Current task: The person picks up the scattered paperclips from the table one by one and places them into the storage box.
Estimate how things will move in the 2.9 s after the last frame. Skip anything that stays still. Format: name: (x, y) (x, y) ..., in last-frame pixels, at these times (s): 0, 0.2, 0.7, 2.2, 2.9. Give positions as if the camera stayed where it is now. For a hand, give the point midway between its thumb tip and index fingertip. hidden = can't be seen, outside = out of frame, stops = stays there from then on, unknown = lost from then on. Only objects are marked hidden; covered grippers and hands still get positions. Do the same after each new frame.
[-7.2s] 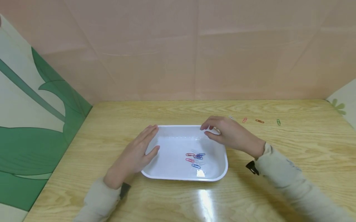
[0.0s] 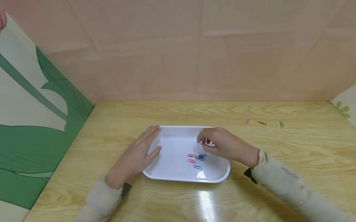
right hand: (207, 145) (206, 147) (206, 149) (204, 147) (212, 137)

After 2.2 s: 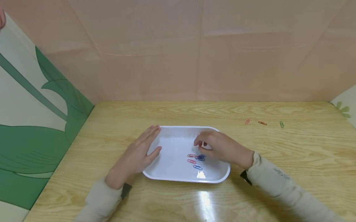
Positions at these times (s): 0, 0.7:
right hand: (204, 148) (212, 137)

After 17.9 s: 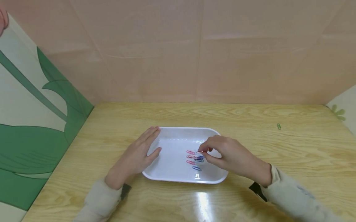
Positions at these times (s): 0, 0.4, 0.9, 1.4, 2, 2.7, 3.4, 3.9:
red paperclip: (202, 152) (193, 158) (190, 162) (189, 165) stops
right hand: (209, 154) (201, 160) (197, 163) (197, 167) (196, 164) (213, 149) (230, 144) (241, 142)

